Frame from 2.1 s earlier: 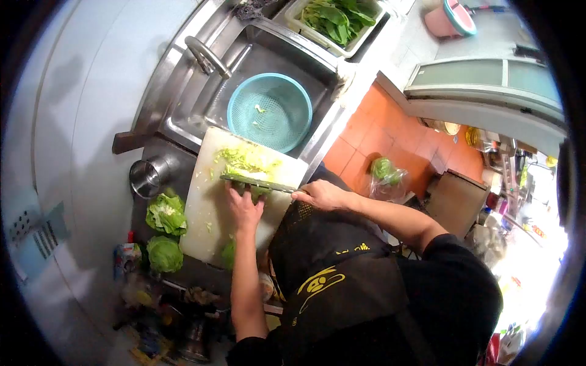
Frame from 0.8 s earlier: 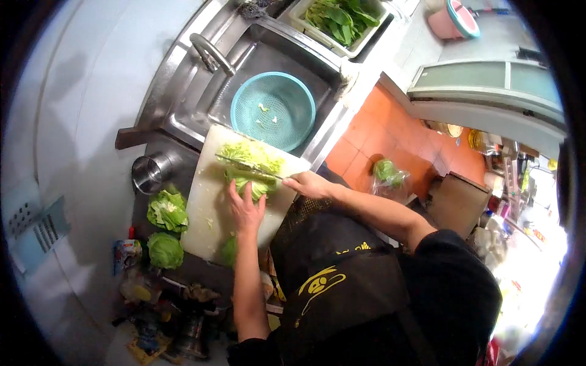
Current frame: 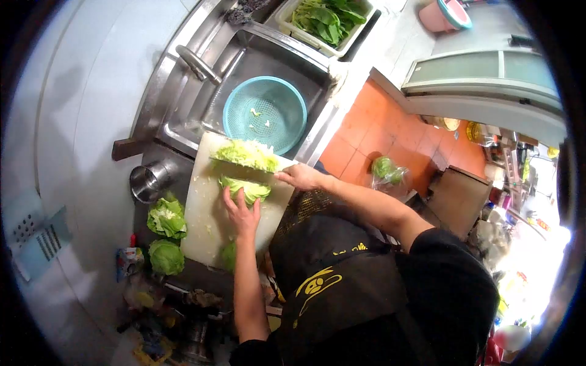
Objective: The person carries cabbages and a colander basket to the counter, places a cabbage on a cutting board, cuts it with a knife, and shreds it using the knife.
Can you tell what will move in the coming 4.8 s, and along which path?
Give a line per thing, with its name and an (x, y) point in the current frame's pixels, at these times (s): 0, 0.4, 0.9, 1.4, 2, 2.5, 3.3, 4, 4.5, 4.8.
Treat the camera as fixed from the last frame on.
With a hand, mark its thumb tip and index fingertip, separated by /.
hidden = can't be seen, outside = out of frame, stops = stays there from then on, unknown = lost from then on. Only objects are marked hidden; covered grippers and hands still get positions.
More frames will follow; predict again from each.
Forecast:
kitchen cleaver: (245, 168) (252, 175) (240, 178) (247, 186) (251, 188) (240, 174) (238, 172) (239, 177) (250, 188) (240, 176)
pile of shredded cabbage: (247, 155) (265, 115) stops
right hand: (275, 175)/(286, 180) (290, 189)/(299, 193) (271, 187)/(287, 192) (283, 196)/(297, 199) (287, 196)/(298, 197) (271, 184)/(283, 188) (268, 181)/(279, 185) (271, 184)/(282, 186) (284, 194)/(297, 194) (271, 183)/(283, 185)

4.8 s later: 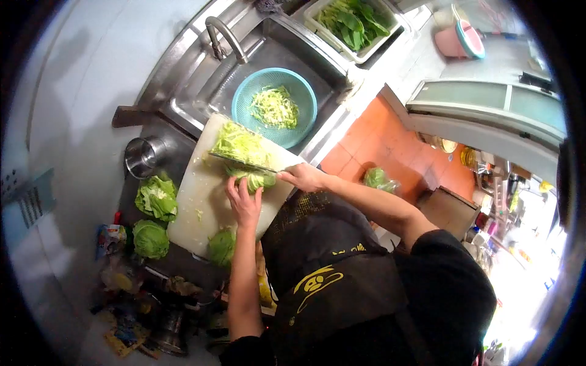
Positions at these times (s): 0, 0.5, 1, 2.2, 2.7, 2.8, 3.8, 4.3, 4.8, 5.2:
kitchen cleaver: (244, 164) (245, 172) (255, 178) (244, 169) (246, 173) (245, 170) (254, 177) (252, 174) (247, 168) (256, 174)
right hand: (277, 175)/(287, 179) (278, 181)/(290, 183) (295, 186)/(306, 188) (279, 178)/(290, 179) (276, 180)/(292, 180) (276, 176)/(287, 177) (287, 180)/(304, 179) (287, 179)/(299, 178) (279, 173)/(291, 173) (287, 176)/(306, 172)

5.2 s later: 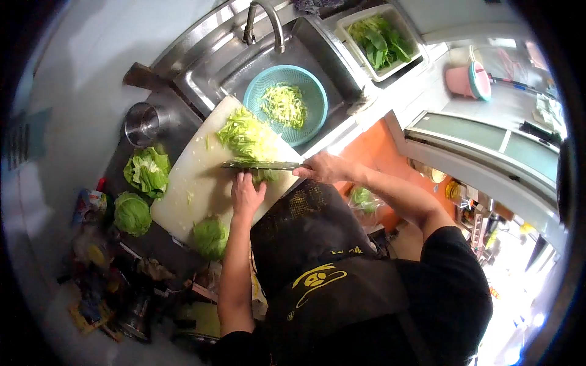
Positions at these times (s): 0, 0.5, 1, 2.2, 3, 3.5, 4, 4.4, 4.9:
kitchen cleaver: (262, 166) (261, 164) (257, 163) (233, 161) (271, 130) (268, 160) (270, 165) (276, 167) (261, 152)
pale green cabbage wedge: (262, 174) (263, 174) (263, 173) (253, 192) (252, 164) (250, 160) (251, 162) (251, 164) (254, 159)
pile of shredded cabbage: (246, 135) (246, 135) (246, 135) (246, 139) (281, 106) stops
left hand: (263, 184)/(250, 172) (264, 183)/(251, 175) (264, 184)/(250, 172) (253, 203)/(241, 187) (255, 176)/(242, 163) (255, 175)/(248, 159) (250, 176)/(248, 163) stops
right hand: (294, 173)/(310, 173) (295, 173)/(308, 173) (291, 171)/(302, 172) (262, 173)/(274, 187) (300, 158)/(306, 169) (302, 185)/(307, 192) (302, 188)/(310, 196) (306, 192)/(313, 200) (290, 175)/(294, 184)

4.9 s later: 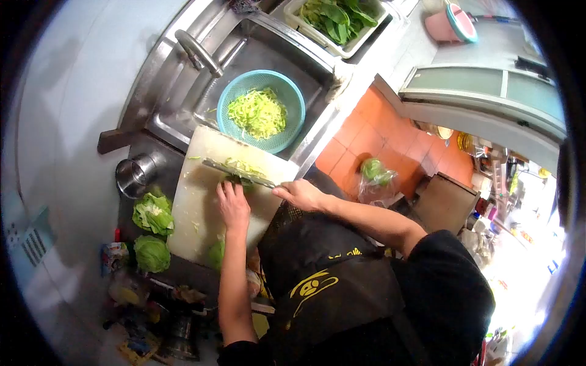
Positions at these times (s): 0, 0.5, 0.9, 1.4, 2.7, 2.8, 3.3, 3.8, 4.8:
kitchen cleaver: (241, 174) (242, 176) (254, 187) (249, 182) (246, 190) (249, 192) (243, 188) (230, 178) (246, 195)
pale green cabbage wedge: (240, 179) (239, 180) (238, 185) (240, 184) (234, 187) (235, 190) (235, 188) (234, 186) (235, 192)
right hand: (274, 190)/(284, 194) (274, 192)/(281, 194) (290, 205)/(299, 208) (284, 199)/(292, 203) (282, 207)/(293, 209) (283, 209)/(296, 212) (278, 205)/(289, 207) (262, 193)/(273, 197) (278, 213)/(295, 215)

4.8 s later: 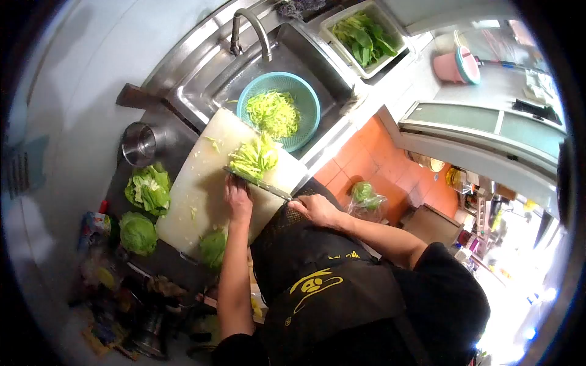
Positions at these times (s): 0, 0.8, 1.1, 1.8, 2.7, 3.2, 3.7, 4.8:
kitchen cleaver: (259, 183) (244, 173) (255, 184) (253, 182) (243, 177) (244, 180) (253, 186) (246, 183)
left hand: (244, 187)/(239, 174) (244, 185)/(241, 175) (243, 185)/(239, 174) (240, 187)/(237, 175) (242, 186)/(240, 179) (242, 191)/(241, 180) (242, 189)/(239, 180) (238, 192)/(239, 189)
right hand: (290, 204)/(303, 210) (273, 192)/(282, 195) (288, 204)/(297, 209) (283, 201)/(294, 207) (272, 189)/(282, 196) (273, 197)/(283, 200) (284, 204)/(295, 209) (275, 199)/(284, 203)

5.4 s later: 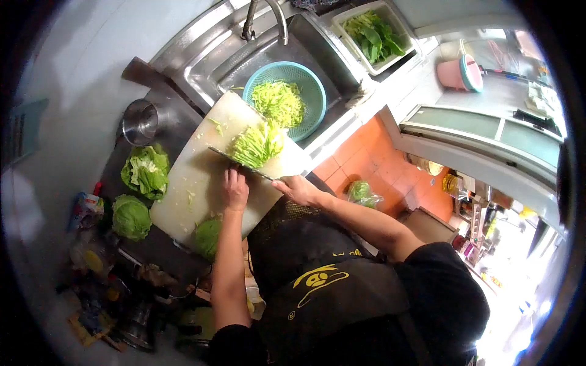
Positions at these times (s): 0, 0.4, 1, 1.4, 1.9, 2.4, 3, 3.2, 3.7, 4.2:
kitchen cleaver: (242, 165) (240, 167) (242, 170) (239, 173) (244, 166) (281, 128) (272, 130) (245, 140) (281, 114) (256, 151)
green cabbage half: (208, 236) (208, 236) (208, 236) (208, 236) (208, 236) (208, 236) (208, 236) (209, 238) (206, 242) (223, 171)
pile of cabbage strips: (257, 144) (257, 144) (257, 144) (257, 144) (258, 145) (283, 111) (277, 104) stops
left hand: (240, 179)/(240, 180) (238, 179)/(238, 180) (238, 179)/(237, 185) (239, 186)/(238, 189) (195, 165)/(199, 154) (228, 90)/(246, 94) (198, 175)/(188, 167) (204, 235)/(179, 227) (229, 250)/(196, 237) (242, 179)/(213, 157)
right hand: (274, 184)/(284, 191) (272, 184)/(282, 191) (273, 189)/(283, 194) (270, 189)/(282, 195) (276, 180)/(287, 192) (315, 144)/(324, 155) (306, 150)/(318, 166) (278, 157)/(289, 173) (306, 137)/(311, 159) (291, 179)/(296, 191)

